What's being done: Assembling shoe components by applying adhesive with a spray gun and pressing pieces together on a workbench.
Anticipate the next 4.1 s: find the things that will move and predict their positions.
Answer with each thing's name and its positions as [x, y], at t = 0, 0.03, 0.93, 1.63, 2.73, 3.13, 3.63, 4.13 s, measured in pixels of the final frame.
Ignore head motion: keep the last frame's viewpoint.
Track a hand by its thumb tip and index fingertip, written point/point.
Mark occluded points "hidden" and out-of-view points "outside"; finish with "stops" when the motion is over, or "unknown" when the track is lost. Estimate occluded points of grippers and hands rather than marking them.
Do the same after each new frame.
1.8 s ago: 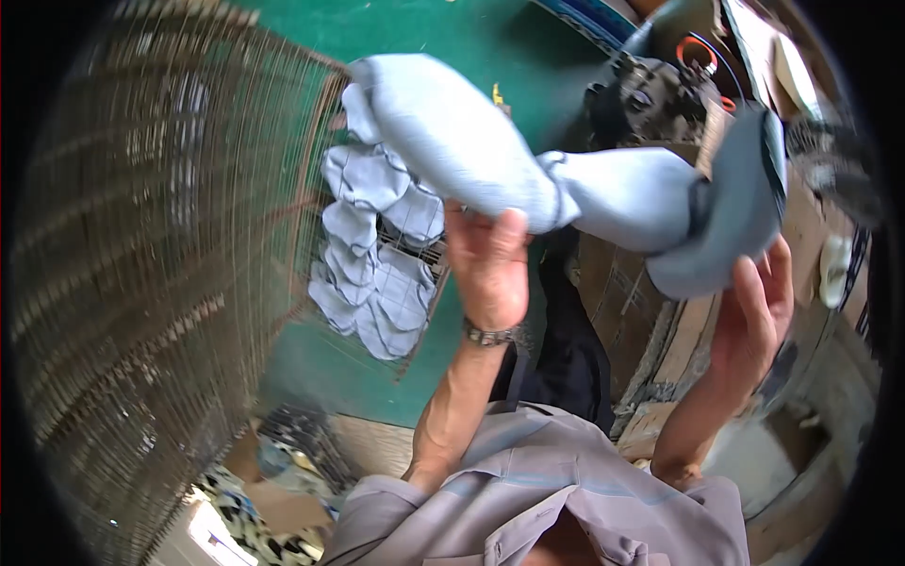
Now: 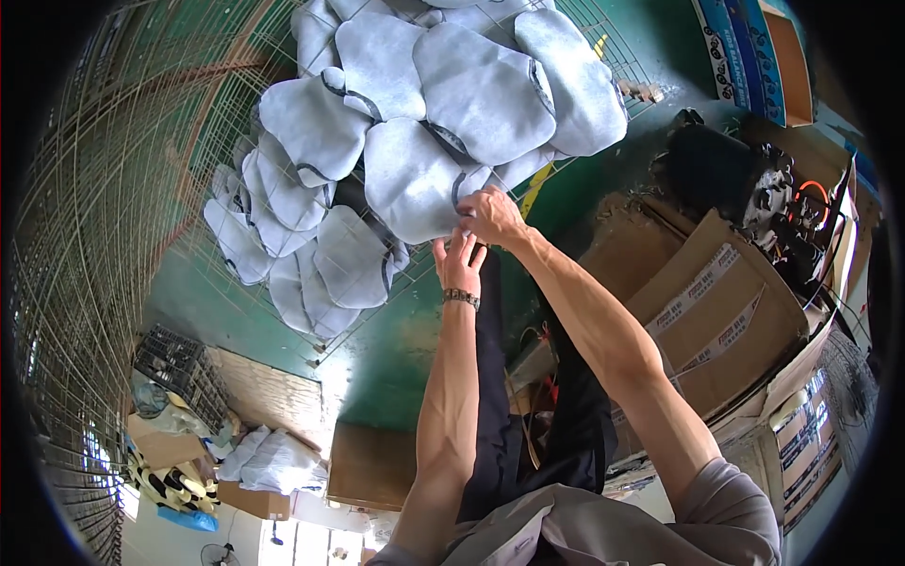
pair of grey fabric shoe uppers: [516, 520] [516, 520] [516, 520] [516, 520] [516, 520] [508, 520] [510, 536] [511, 548]
grey fabric shoe upper: hidden hidden hidden hidden [490, 528] [494, 528] [496, 543] [495, 552]
left hand: [457, 232]/[444, 229] [457, 232]/[444, 228] [401, 305]/[402, 294] [495, 563]/[572, 520] [522, 546]/[515, 540] [499, 515]/[498, 498] [499, 529]/[507, 515] [505, 539]/[514, 531]
right hand: [461, 221]/[459, 202] [464, 222]/[462, 208] [500, 211]/[510, 186] [557, 436]/[542, 425] [454, 513]/[452, 501] [474, 514]/[472, 506] [484, 530]/[480, 527] [485, 542]/[481, 538]

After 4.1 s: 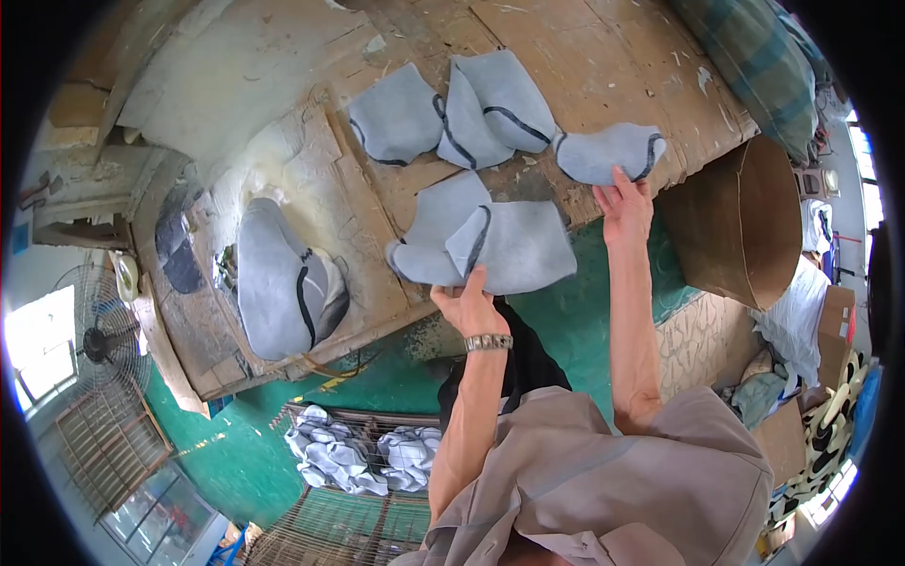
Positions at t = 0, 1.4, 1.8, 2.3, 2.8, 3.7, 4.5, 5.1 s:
pair of grey fabric shoe uppers: [481, 241] [380, 561] [451, 553] [447, 543] [451, 491] [455, 496] [433, 520] [433, 520]
grey fabric shoe upper: [609, 153] [296, 499] [346, 549] [391, 545] [406, 483] stops
left hand: [482, 264]/[450, 267] [393, 560]/[394, 558] [458, 554]/[471, 550] [461, 544]/[470, 542] [459, 487]/[470, 481] [457, 492]/[469, 482] [446, 559]/[424, 548] [313, 546]/[295, 511]
right hand: [620, 169]/[629, 167] [270, 505]/[258, 486] [328, 553]/[324, 546] [380, 552]/[375, 546] [403, 485]/[396, 471] [469, 498]/[469, 487] [391, 447]/[395, 437] [395, 420]/[404, 407]

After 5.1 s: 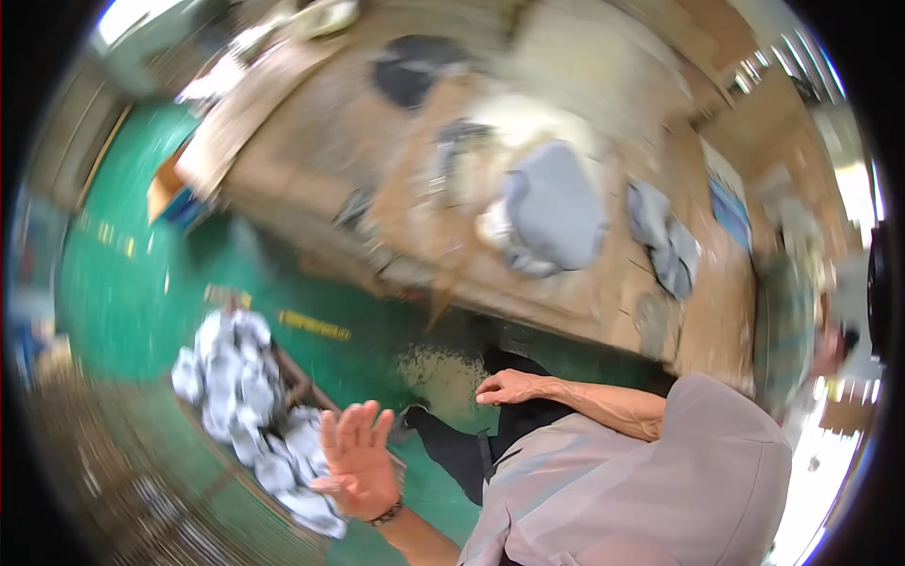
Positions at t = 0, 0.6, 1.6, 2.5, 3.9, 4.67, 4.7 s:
grey fabric shoe upper: [648, 212] [658, 211] [542, 163] [313, 522] [297, 533] hidden hidden
overlapping grey fabric shoe uppers: [676, 259] [718, 244] [711, 171] [268, 514] [279, 509] hidden hidden
left hand: [314, 489]/[327, 412] [637, 227]/[609, 222] [543, 249]/[471, 198] [341, 524]/[347, 530] [335, 558]/[315, 523] [171, 495]/[173, 427] [164, 476]/[171, 407]
right hand: [481, 397]/[481, 393] [680, 296]/[662, 308] [793, 224]/[784, 197] [294, 457]/[294, 454] [365, 418]/[374, 415] [386, 338]/[390, 334] [384, 333]/[388, 329]

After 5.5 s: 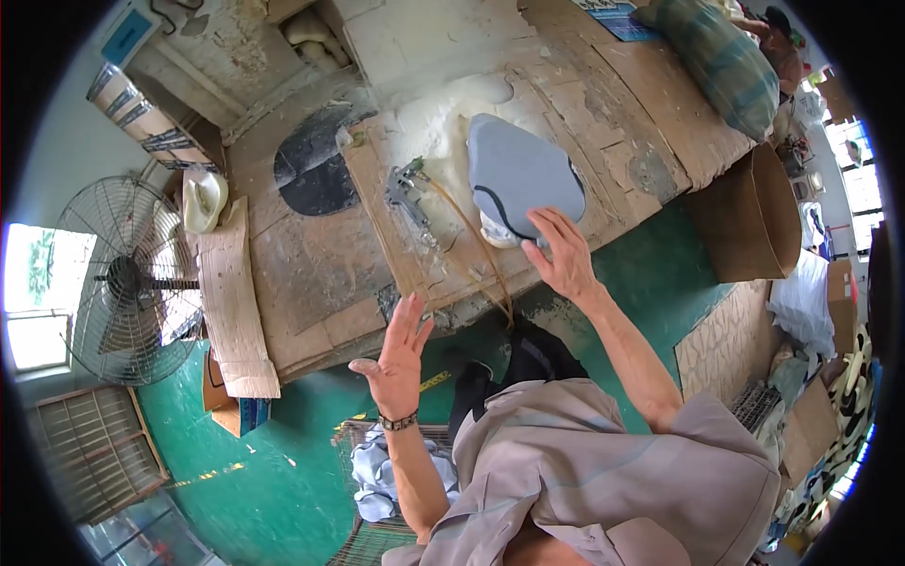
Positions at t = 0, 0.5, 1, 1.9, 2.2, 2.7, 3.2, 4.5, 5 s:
left hand: [350, 366]/[407, 299] [432, 245]/[418, 230] [455, 227]/[431, 206] [424, 240]/[430, 208] [421, 253]/[421, 221] [417, 263]/[408, 238] [402, 274]/[412, 248] [453, 228]/[390, 216] [434, 220]/[397, 169]
right hand: [532, 243]/[533, 218] [515, 201]/[514, 176] [514, 202]/[514, 177] [515, 203]/[513, 177] stops

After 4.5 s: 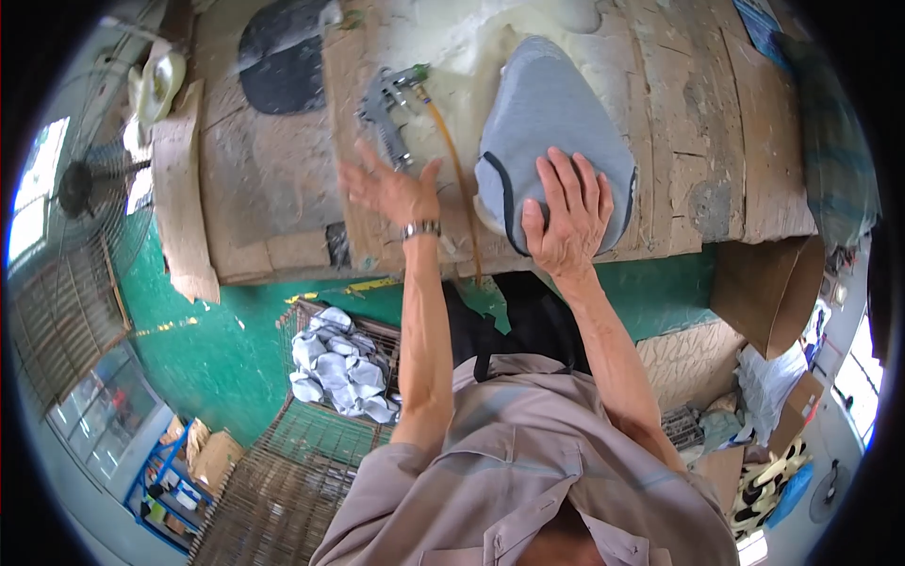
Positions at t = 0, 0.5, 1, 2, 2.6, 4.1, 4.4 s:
metal spray gun with hose: [386, 108] [386, 108] [386, 108] [386, 108] [393, 102] [504, 385] [488, 390]
left hand: [441, 170]/[355, 143] [419, 151]/[386, 74] [427, 141]/[361, 126] [269, 329]/[350, 265] [343, 180]/[384, 183] [386, 144]/[326, 124] [397, 140]/[333, 114]
right hand: [528, 200]/[543, 163] [522, 198]/[537, 162] [519, 199]/[532, 164] [468, 200]/[479, 159] [396, 140]/[421, 109] [532, 414]/[533, 401] [515, 421]/[518, 409]

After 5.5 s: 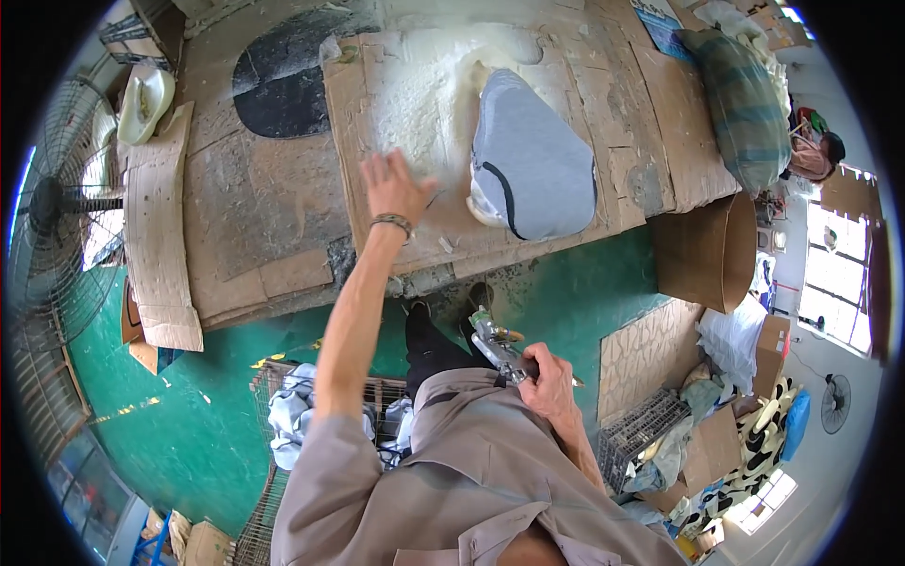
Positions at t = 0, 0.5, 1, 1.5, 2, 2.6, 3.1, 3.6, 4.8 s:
metal spray gun with hose: [498, 347] [515, 350] [510, 342] [527, 348] [587, 359] [677, 382] [708, 379] [669, 372] [750, 405]
left hand: [412, 163]/[411, 154] [450, 194]/[410, 156] [371, 211]/[379, 159] [293, 257]/[347, 183] [391, 171]/[393, 138] [499, 334]/[468, 283] [494, 302]/[475, 255] [400, 179]/[418, 142] [427, 376]/[414, 363]
right hand: [529, 374]/[529, 358] [535, 380]/[538, 366] [535, 370]/[537, 357] [538, 366]/[551, 350] [581, 367]/[595, 340] [653, 378]/[653, 356] [679, 385]/[689, 344] [644, 394]/[654, 351] [708, 416]/[722, 376]

